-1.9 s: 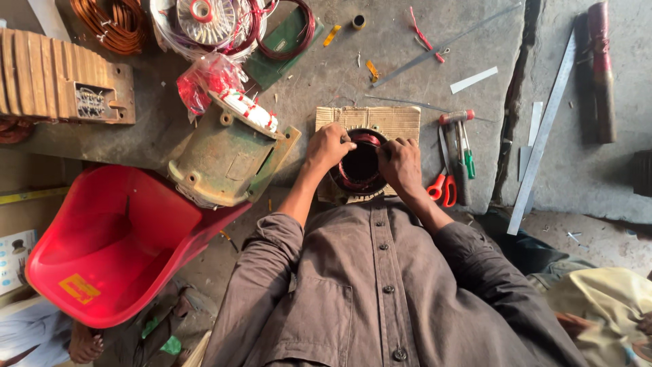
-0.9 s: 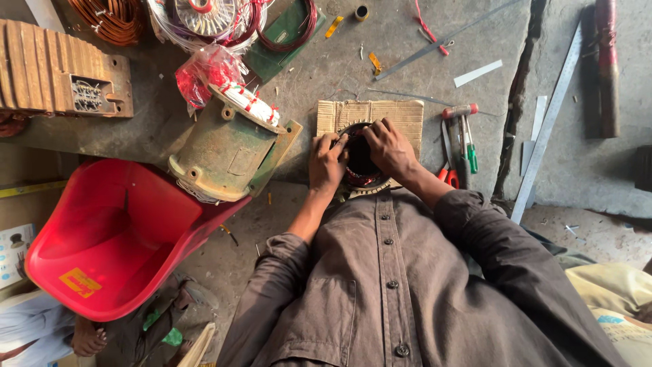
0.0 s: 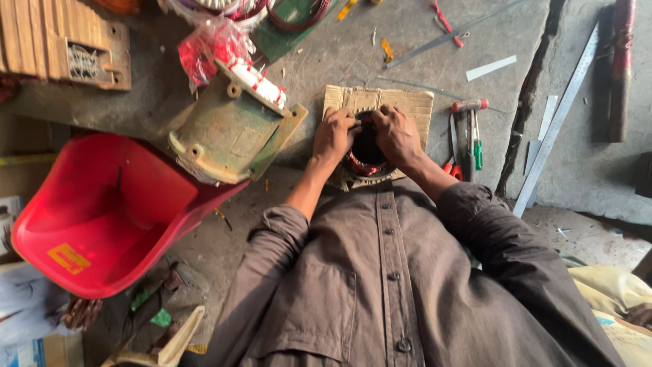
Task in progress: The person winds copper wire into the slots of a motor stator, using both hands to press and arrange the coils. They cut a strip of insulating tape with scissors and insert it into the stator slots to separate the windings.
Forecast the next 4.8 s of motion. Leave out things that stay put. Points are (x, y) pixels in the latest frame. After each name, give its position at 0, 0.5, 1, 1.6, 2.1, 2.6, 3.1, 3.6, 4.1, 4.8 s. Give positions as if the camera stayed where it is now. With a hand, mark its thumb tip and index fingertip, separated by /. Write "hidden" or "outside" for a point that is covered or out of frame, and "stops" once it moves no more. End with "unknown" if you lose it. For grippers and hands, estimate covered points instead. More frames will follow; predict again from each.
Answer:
left hand: (357, 127)/(355, 123) (369, 184)/(367, 162) (368, 181)/(368, 163) (379, 183)/(373, 164) (374, 169)/(373, 163) (444, 210)/(474, 173) (431, 342)/(476, 336) outside/(539, 363) (444, 364)/(516, 360) (351, 119)/(345, 106)
right hand: (378, 125)/(374, 119) (387, 170)/(381, 164) (385, 168)/(385, 165) (404, 158)/(426, 138) (500, 173)/(510, 171) (468, 166)/(472, 157) (454, 164)/(467, 158) (460, 155)/(472, 149) (463, 155)/(472, 145) (391, 132)/(393, 127)

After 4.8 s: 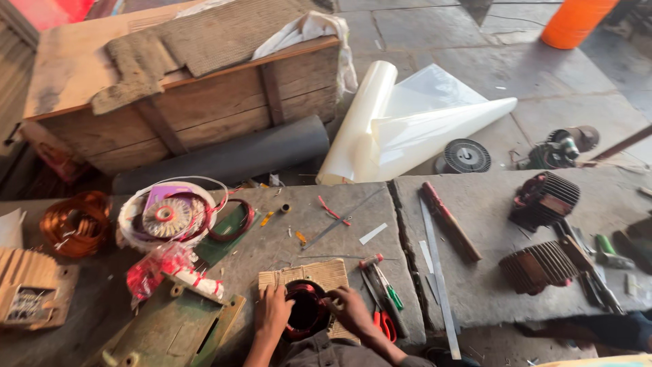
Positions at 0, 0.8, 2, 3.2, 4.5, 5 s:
left hand: (292, 301)/(284, 291) (293, 291)/(285, 292) (305, 288)/(291, 295) (308, 289)/(296, 291) (290, 326)/(280, 327) (291, 328)/(276, 328)
right hand: (328, 302)/(328, 297) (309, 292)/(314, 293) (317, 294)/(319, 293) (310, 292)/(313, 288) (314, 329)/(315, 326) (299, 319)/(286, 287)

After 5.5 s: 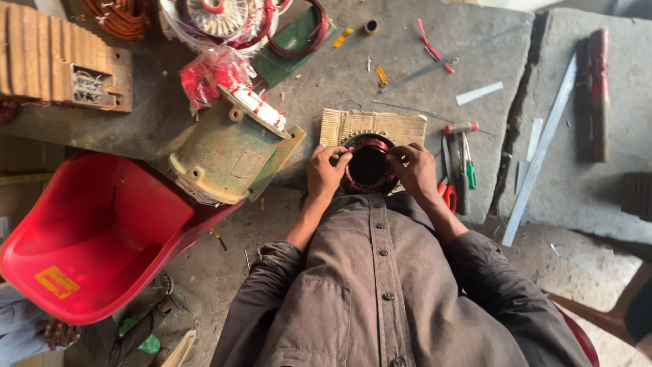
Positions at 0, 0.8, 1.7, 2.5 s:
round black motor stator with copper windings: (368, 165) (371, 170) (371, 172) (399, 188)
left hand: (350, 155)/(343, 150) (380, 148)/(376, 141) (377, 151)/(383, 155) (378, 311)/(381, 297)
right hand: (387, 158)/(389, 151) (418, 177)/(421, 173) (433, 227)/(437, 221) (444, 255)/(447, 255)

